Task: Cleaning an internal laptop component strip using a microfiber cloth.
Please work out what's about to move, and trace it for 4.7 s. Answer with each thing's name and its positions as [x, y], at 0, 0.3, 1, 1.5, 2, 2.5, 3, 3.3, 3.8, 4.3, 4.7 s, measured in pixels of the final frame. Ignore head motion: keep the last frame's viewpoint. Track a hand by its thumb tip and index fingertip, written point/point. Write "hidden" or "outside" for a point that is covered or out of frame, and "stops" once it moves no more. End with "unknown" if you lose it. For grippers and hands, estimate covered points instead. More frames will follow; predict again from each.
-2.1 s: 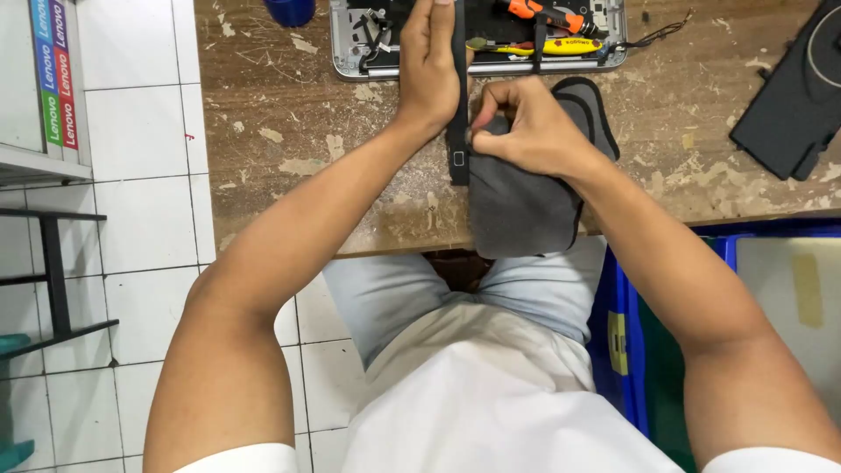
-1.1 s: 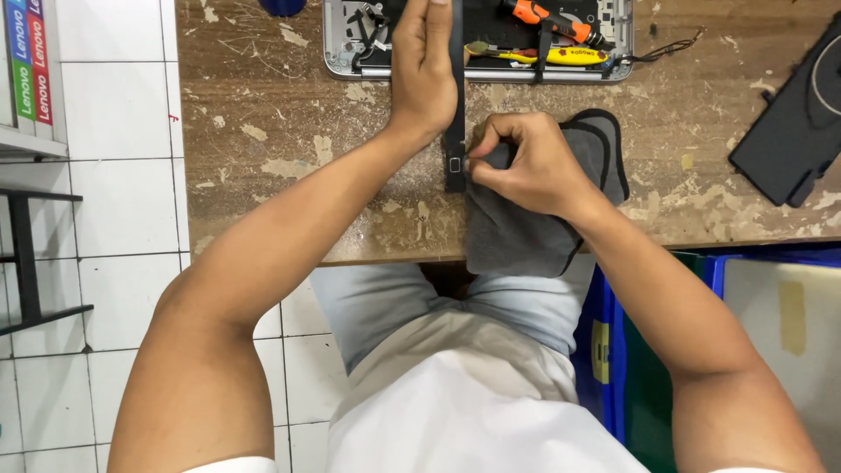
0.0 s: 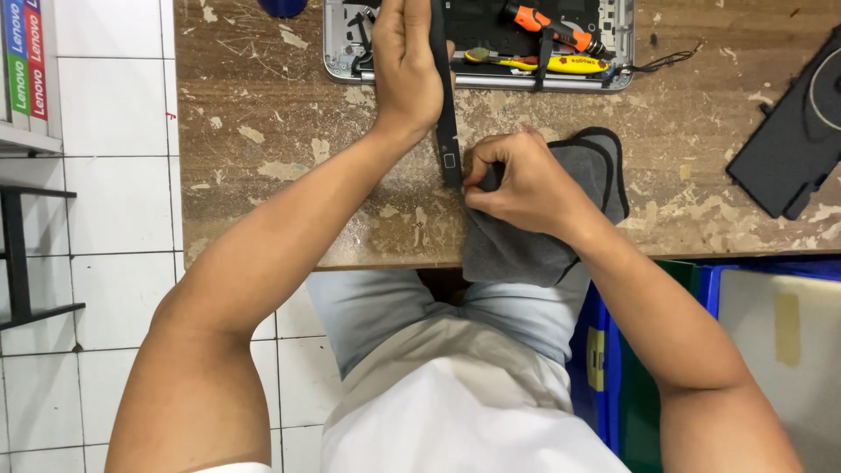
black laptop speaker strip: [445, 79] [444, 72] [447, 75] [459, 83] [467, 108] [462, 106] [461, 110] [458, 107] [461, 113] stops
gray microfiber cloth: [536, 217] [539, 211] [509, 176] [511, 170] [509, 153] [513, 161] [508, 161] [508, 175] [510, 164] [508, 176] [518, 137]
left hand: outside/[438, 21] outside/[444, 1] outside/[436, 28] outside/[457, 42] [487, 26]/[485, 73] [485, 27]/[482, 71] [483, 31]/[480, 74] [479, 26]/[476, 67] [482, 31]/[481, 75] [475, 29]/[473, 70] [477, 56]/[478, 76]
right hand: [472, 193]/[480, 199] [486, 161]/[499, 161] [461, 85]/[470, 83] [467, 75]/[483, 73] [505, 37]/[516, 33] [500, 48]/[510, 42] [501, 47]/[513, 42] [477, 81]/[487, 74] [508, 42]/[521, 39] [478, 82]/[491, 72] [531, 18]/[543, 18]

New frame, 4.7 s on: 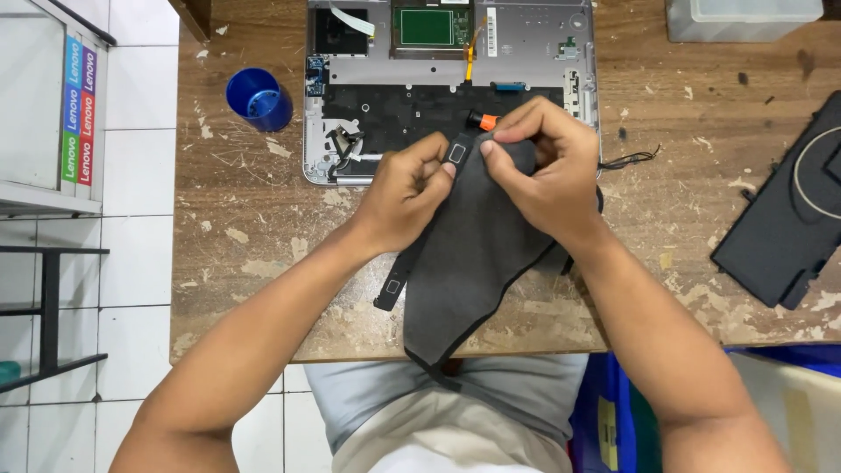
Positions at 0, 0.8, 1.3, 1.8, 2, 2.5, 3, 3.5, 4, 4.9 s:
black laptop speaker strip: [430, 217] [426, 225] [436, 203] [424, 188] [429, 189] [435, 185] [431, 190] [432, 189] [433, 189] [428, 184]
left hand: [445, 164]/[446, 181] [452, 180]/[460, 186] [450, 154]/[475, 136] [436, 152]/[450, 152] [453, 157]/[454, 166] [447, 154]/[469, 133] [438, 155]/[466, 141] [436, 153]/[468, 135] [441, 149]/[469, 129] [415, 131]/[479, 129]
right hand: [487, 140]/[498, 139] [463, 154]/[472, 164] [471, 150]/[471, 143] [477, 146]/[482, 136] [485, 131]/[494, 125] [491, 126]/[502, 121] [479, 129]/[485, 127] [480, 127]/[482, 128] [480, 129]/[472, 128] [451, 157]/[449, 152]

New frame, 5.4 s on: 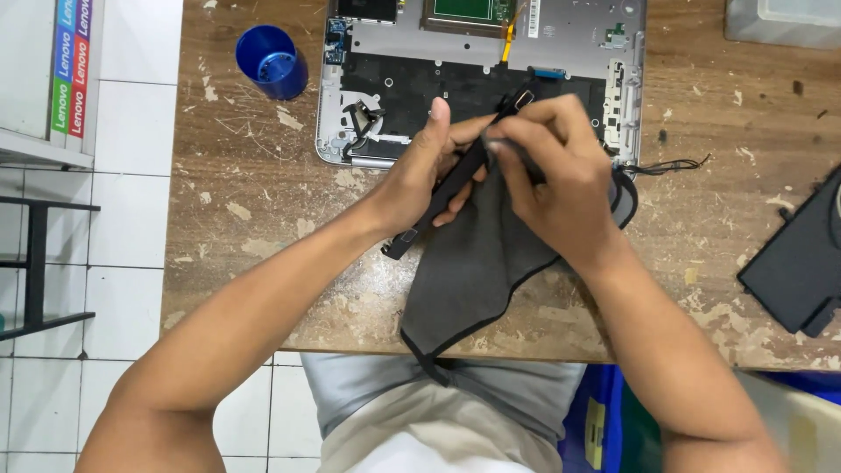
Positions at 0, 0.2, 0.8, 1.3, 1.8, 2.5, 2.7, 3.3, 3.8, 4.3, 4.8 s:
black laptop speaker strip: [459, 176] [464, 174] [457, 152] [449, 145] [439, 132] [418, 126] [418, 114] [393, 123] [405, 127] [433, 133] [431, 135]
gray microfiber cloth: [495, 242] [501, 233] [480, 249] [475, 248] [465, 255] [458, 254] [455, 258] [459, 259] [461, 257] stops
left hand: [439, 107]/[516, 122] [456, 118]/[523, 118] [417, 87]/[520, 100] [375, 65]/[518, 89] [347, 65]/[499, 73] [396, 73]/[468, 60] [419, 68]/[451, 47] [394, 58]/[400, 89] [401, 68]/[438, 91] [444, 90]/[496, 73] [440, 88]/[492, 80]
right hand: [495, 136]/[496, 129] [509, 123]/[508, 119] [453, 152]/[461, 149] [444, 151]/[449, 147] [414, 180]/[412, 176] [411, 176]/[412, 170] [401, 200]/[401, 198] [421, 191]/[417, 188] [422, 188]/[422, 191] [435, 191]/[428, 191] [430, 198]/[426, 194]

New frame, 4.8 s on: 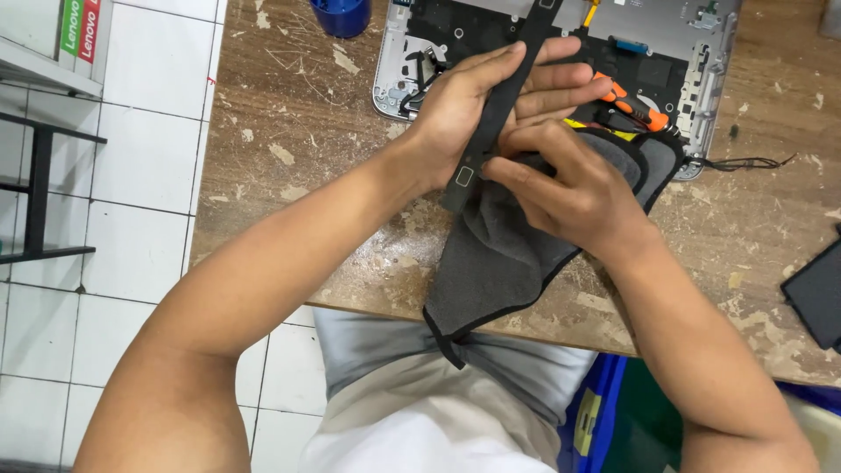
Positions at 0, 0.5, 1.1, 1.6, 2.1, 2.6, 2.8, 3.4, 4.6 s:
black laptop speaker strip: [501, 100] [502, 96] [505, 102] [502, 96] [500, 96] [499, 95] [499, 90] [495, 77] [485, 68]
left hand: [524, 47]/[579, 46] [524, 45]/[577, 45] [529, 51]/[588, 52] [524, 45]/[578, 44] [521, 43]/[576, 44] [519, 46]/[571, 41] [519, 39]/[571, 36] [497, 17]/[543, 57] [470, 12]/[502, 58]
right hand: [497, 166]/[494, 162] [504, 169]/[483, 179] [526, 155]/[506, 159] [504, 161]/[487, 165] [501, 166]/[482, 177] [475, 200]/[463, 203] [466, 210]/[461, 213] [509, 154]/[519, 152] [489, 154]/[507, 158]

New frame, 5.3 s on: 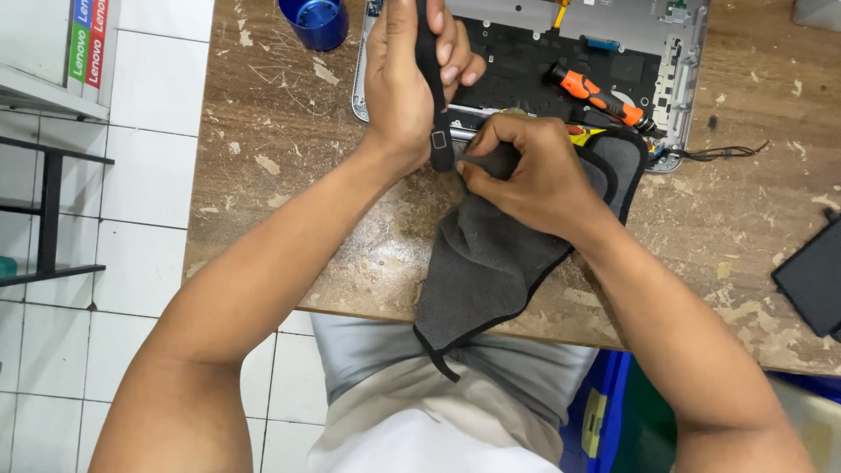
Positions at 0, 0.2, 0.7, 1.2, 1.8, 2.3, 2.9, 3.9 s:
black laptop speaker strip: [428, 59] [420, 54] [457, 88] [492, 102] [521, 107] [530, 131] [459, 71] [417, 69]
gray microfiber cloth: [510, 236] [514, 234] [511, 233] [512, 227] [531, 205] [561, 180] [526, 221] [505, 236]
left hand: outside/[438, 31] outside/[425, 19] [445, 24]/[477, 68] [504, 63]/[567, 50] [529, 94]/[518, 138] [543, 125]/[520, 164] [448, 12]/[490, 50] outside/[419, 66]
right hand: [462, 163]/[475, 164] [471, 160]/[485, 163] [472, 149]/[490, 151] [499, 120]/[518, 128] [545, 92]/[564, 102] [611, 52]/[636, 70] [508, 143]/[520, 138] [471, 170]/[501, 172]

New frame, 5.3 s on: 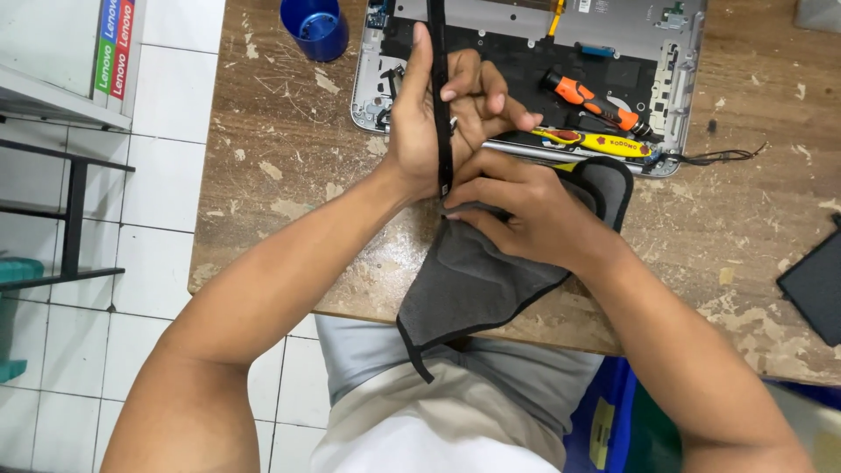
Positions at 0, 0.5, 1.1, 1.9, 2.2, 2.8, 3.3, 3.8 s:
black laptop speaker strip: [440, 95] [467, 113] [443, 103] [475, 103] [469, 104] [499, 160] [490, 161] [491, 165]
gray microfiber cloth: [497, 260] [491, 252] [501, 267] [499, 261] [517, 243] [528, 215] [535, 202] [533, 202]
left hand: [421, 32]/[450, 106] [466, 53]/[478, 128] [430, 29]/[449, 103] [478, 55]/[482, 134] [466, 40]/[474, 120] [522, 114]/[495, 182] [526, 126]/[483, 182] [526, 124]/[484, 191]
right hand: [451, 209]/[447, 208] [466, 158]/[476, 160] [449, 212]/[447, 209] [459, 170]/[467, 172] [519, 144]/[534, 141] [562, 105]/[568, 105] [596, 86]/[597, 88] [585, 96]/[597, 100]

